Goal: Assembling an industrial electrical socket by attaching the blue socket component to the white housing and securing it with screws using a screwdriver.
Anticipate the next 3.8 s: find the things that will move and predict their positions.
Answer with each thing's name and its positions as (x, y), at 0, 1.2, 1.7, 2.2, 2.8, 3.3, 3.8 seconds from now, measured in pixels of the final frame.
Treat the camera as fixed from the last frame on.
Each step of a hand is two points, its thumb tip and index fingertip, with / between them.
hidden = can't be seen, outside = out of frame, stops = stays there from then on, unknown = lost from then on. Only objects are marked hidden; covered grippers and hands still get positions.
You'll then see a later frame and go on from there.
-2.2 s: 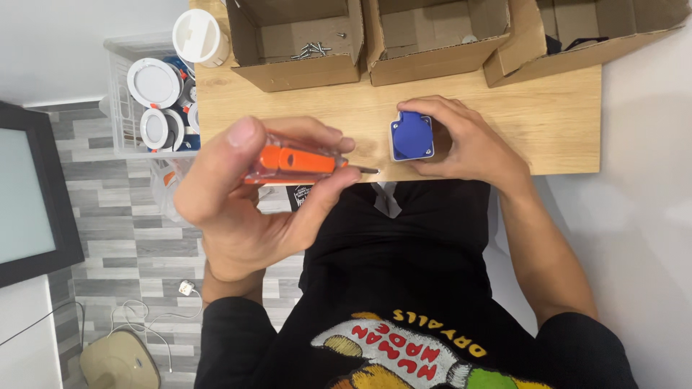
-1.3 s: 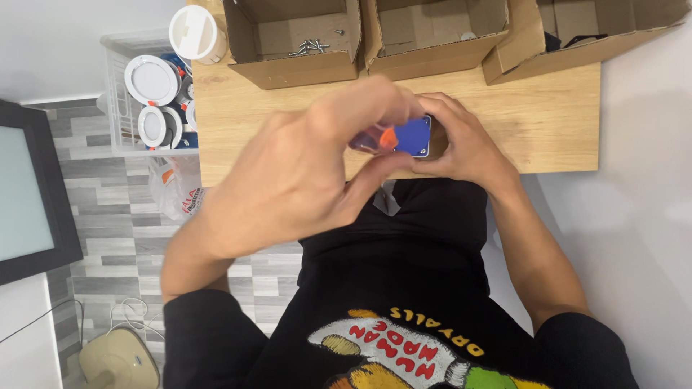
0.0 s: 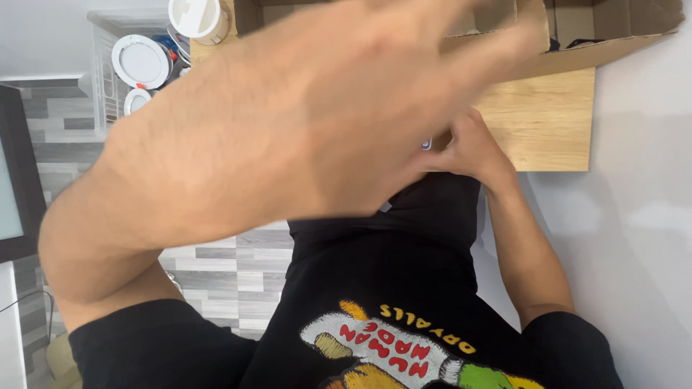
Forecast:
right hand: (405, 155)/(411, 118) (407, 156)/(423, 132) (443, 134)/(426, 102) (409, 160)/(424, 130) (427, 104)/(429, 48) (404, 121)/(398, 81) (414, 155)/(431, 137)

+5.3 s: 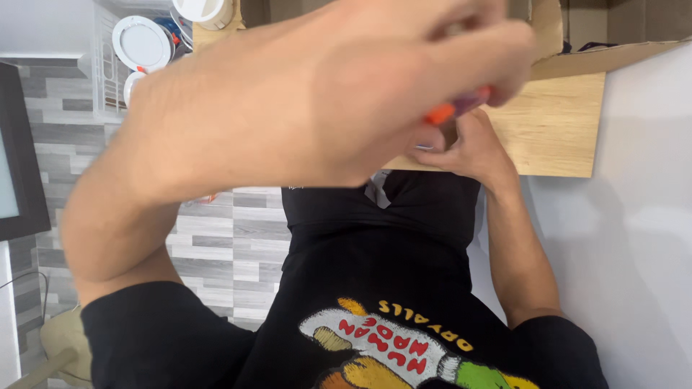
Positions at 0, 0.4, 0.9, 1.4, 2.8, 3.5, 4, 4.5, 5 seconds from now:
orange-handled screwdriver: (454, 108) (448, 154) (459, 104) (427, 89) (337, 92) (339, 105) stops
blue and white industrial socket: (424, 145) (414, 127) (413, 141) (419, 129) (439, 180) (425, 182) (412, 173) (422, 163) (429, 142)
left hand: (451, 124)/(458, 95) (448, 170)/(477, 132) (456, 75)/(498, 123) (426, 74)/(465, 111) (385, 130)/(400, 113) (408, 186)/(426, 146) (396, 214)/(399, 168) (400, 193)/(401, 138) (416, 178)/(418, 143)
right hand: (410, 152)/(433, 139) (423, 146)/(431, 127) (414, 162)/(414, 142) (409, 164)/(421, 115) (432, 199)/(461, 177) (431, 201)/(445, 192) (422, 208)/(446, 145) (427, 197)/(445, 158) (432, 183)/(448, 118)

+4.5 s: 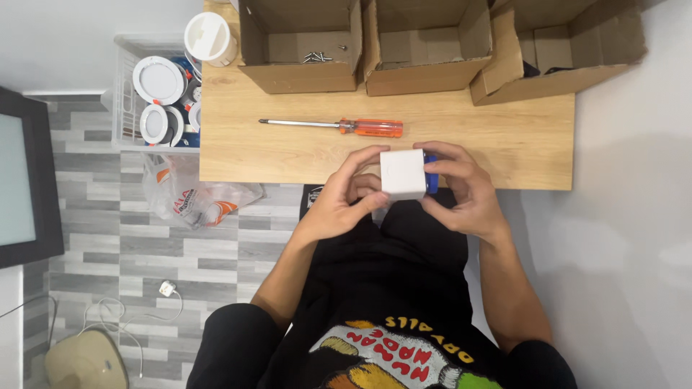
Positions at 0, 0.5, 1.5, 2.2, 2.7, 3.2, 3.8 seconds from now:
blue and white industrial socket: (408, 174) (413, 154) (348, 168) (356, 177) (284, 165) (63, 133) (197, 107)
left hand: (388, 202)/(387, 151) (401, 187)/(400, 154) (336, 196)/(328, 145) (354, 200)/(354, 141) (251, 165)/(300, 145) (23, 149)/(87, 114) (196, 93)/(194, 110)
right hand: (414, 206)/(428, 168) (418, 193)/(431, 133) (358, 200)/(377, 148) (366, 207)/(382, 175) (382, 171)/(394, 139) (399, 156)/(404, 145) (395, 158)/(400, 144)

